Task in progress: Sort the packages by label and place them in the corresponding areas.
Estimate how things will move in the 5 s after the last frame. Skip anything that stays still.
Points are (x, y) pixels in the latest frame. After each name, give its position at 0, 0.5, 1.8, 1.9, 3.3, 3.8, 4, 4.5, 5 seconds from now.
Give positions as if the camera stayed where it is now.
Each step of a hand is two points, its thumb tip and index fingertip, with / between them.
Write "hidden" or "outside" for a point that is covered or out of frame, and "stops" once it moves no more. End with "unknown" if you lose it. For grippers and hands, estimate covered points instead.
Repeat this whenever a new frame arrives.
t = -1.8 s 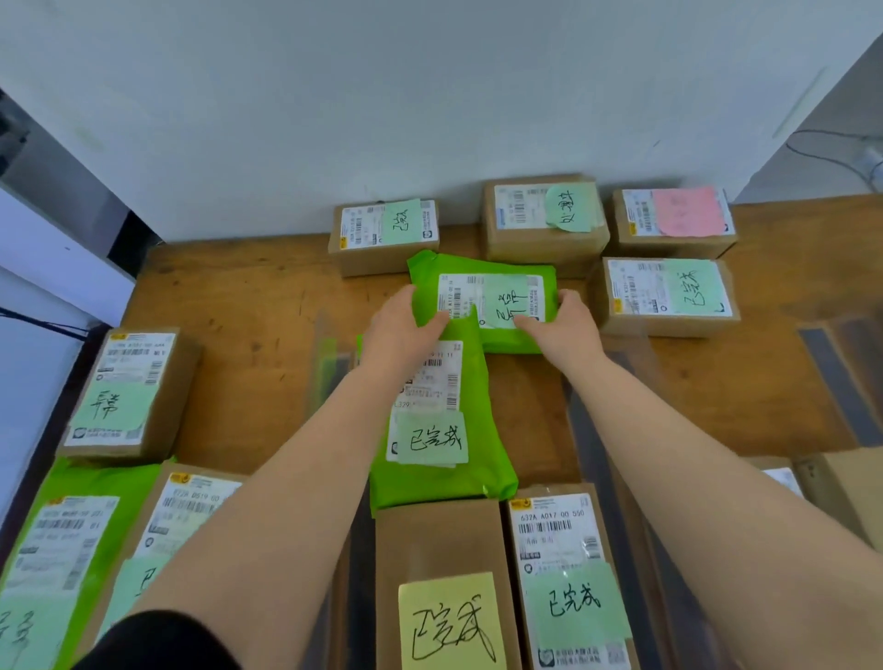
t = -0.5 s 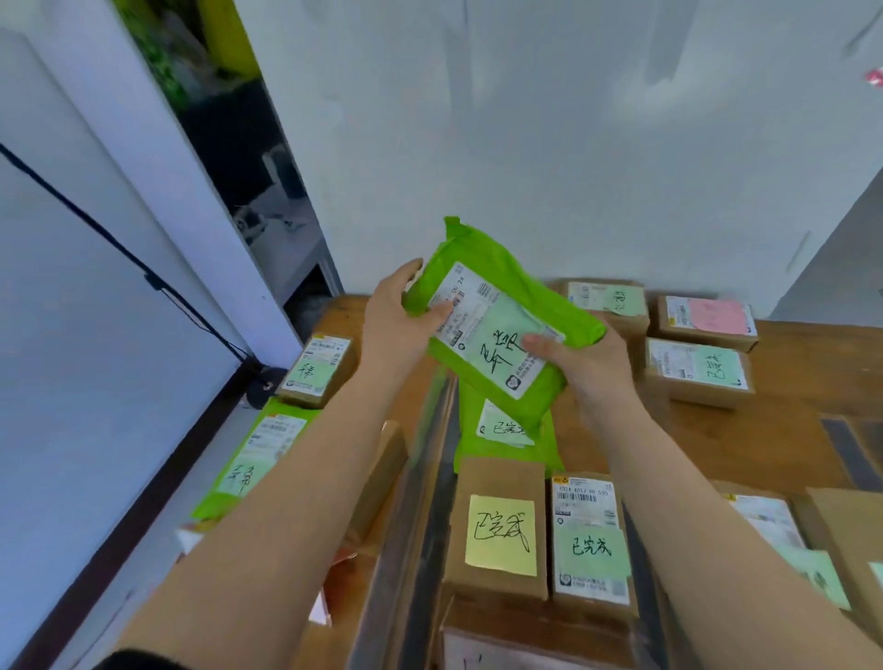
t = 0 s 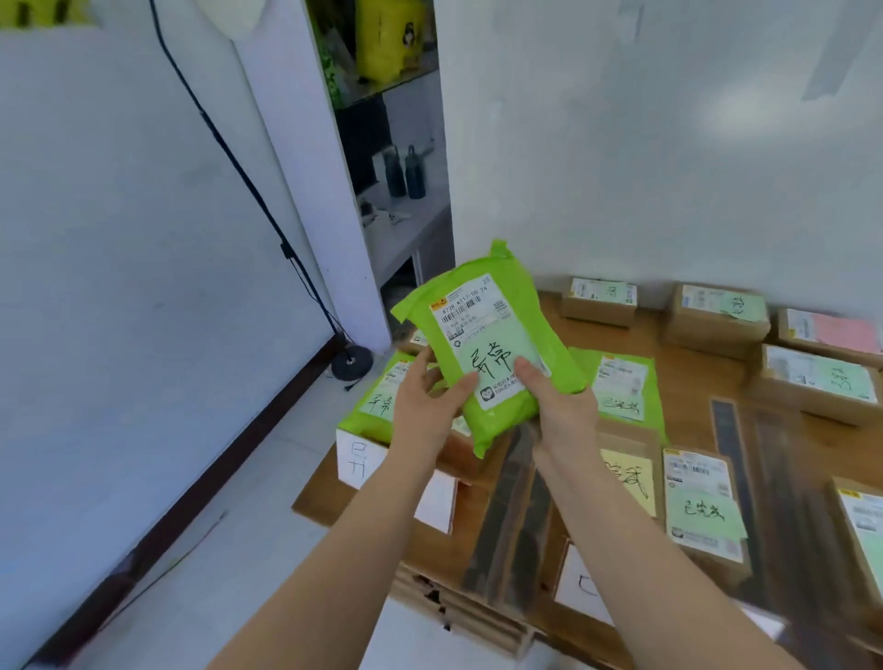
green mailer bag with 异常 note: (486, 345) (354, 390) (458, 333) (465, 332) (507, 358) (489, 340) stops
left hand: (476, 375)/(456, 345) (301, 445)/(268, 398) (417, 328)/(417, 300) (426, 324)/(424, 295) (483, 325)/(491, 305) (547, 294)/(552, 264) (596, 317)/(601, 284) (604, 310)/(605, 282) (580, 294)/(571, 283)
right hand: (508, 365)/(523, 352) (326, 449)/(342, 431) (441, 322)/(455, 319) (449, 319)/(462, 316) (507, 335)/(531, 326) (606, 315)/(628, 292) (673, 344)/(696, 312) (675, 328)/(692, 299) (624, 306)/(635, 296)

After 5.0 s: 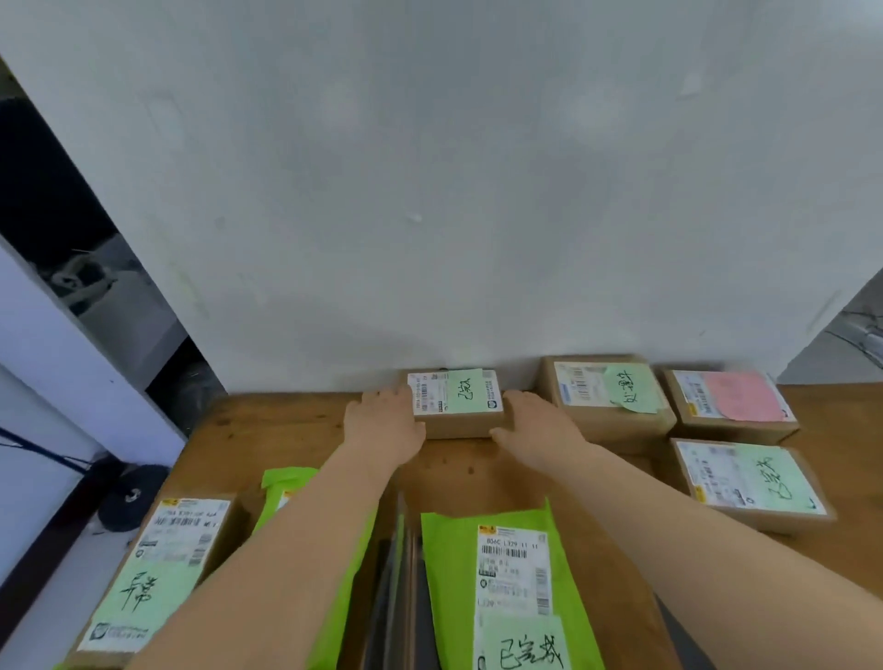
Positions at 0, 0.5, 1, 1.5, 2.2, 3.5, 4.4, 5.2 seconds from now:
small cardboard box with green 已完成 note: (454, 399) (465, 388) (588, 444) outside outside (643, 594) (663, 617) (663, 617)
left hand: (420, 415)/(404, 391) (435, 387)/(422, 368) (514, 485)/(460, 423) unknown
right hand: (489, 425)/(499, 397) (489, 383)/(510, 373) (671, 487)/(681, 432) unknown

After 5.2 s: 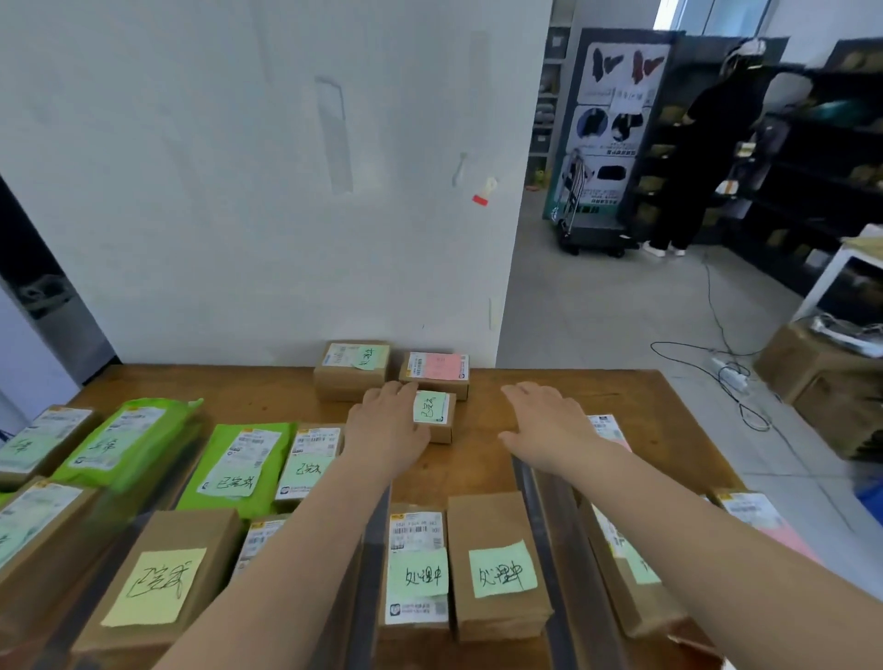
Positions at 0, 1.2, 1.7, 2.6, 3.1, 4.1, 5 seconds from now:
cardboard box with green 已完成 note: (429, 412) (419, 416) (428, 429) (442, 400) (583, 481) (640, 459) (633, 434)
cardboard box with pink 待处理 note: (436, 372) (436, 374) (452, 392) (507, 379) (704, 478) (745, 459) (659, 435)
left hand: (426, 418)/(417, 380) (444, 420)/(432, 400) (433, 444)/(396, 429) (447, 422)/(410, 397) (588, 532)/(550, 475) (654, 496)/(601, 443) (647, 454)/(624, 422)
right hand: (497, 427)/(499, 382) (453, 372)/(454, 358) (460, 409)/(477, 383) (513, 395)/(531, 379) (741, 528)/(746, 499) (790, 487)/(789, 475) (689, 436)/(691, 436)

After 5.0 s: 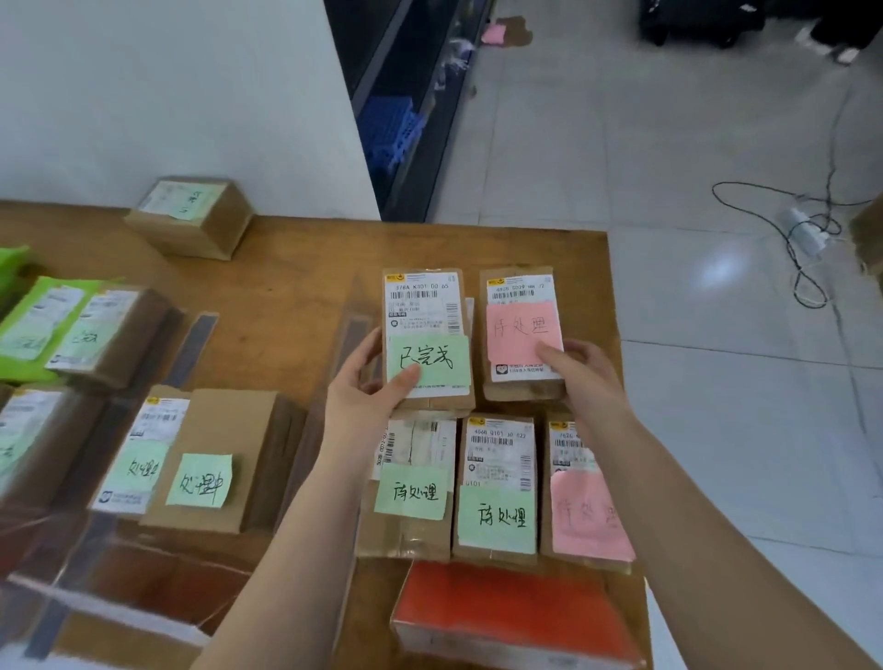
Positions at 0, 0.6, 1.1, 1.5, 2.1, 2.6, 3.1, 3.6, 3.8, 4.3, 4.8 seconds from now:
cardboard box with green 已完成 note: (426, 338) (391, 345) (161, 402) outside outside outside (63, 403) (100, 430) stops
cardboard box with pink 待处理 note: (521, 332) (516, 348) (504, 343) stops
left hand: (418, 371)/(389, 325) (386, 378)/(343, 337) (40, 528)/outside outside outside outside outside outside outside outside (136, 218)/(136, 200)
right hand: (532, 343)/(552, 340) (503, 339)/(533, 307) (112, 468)/(140, 412) outside outside outside outside outside outside outside/(15, 257) (172, 213)/(208, 204)

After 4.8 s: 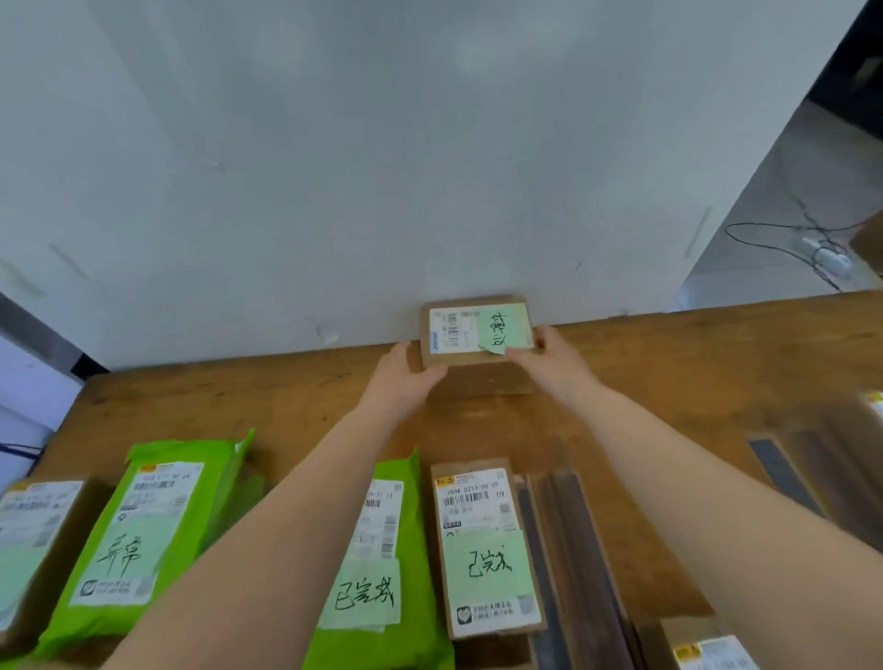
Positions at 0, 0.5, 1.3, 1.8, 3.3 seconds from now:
cardboard box with green 处理中 note: (477, 340) (478, 309) outside outside (720, 452)
left hand: (443, 362)/(404, 337) (442, 331)/(401, 283) outside unknown
right hand: (505, 348)/(521, 327) (514, 321)/(529, 296) unknown

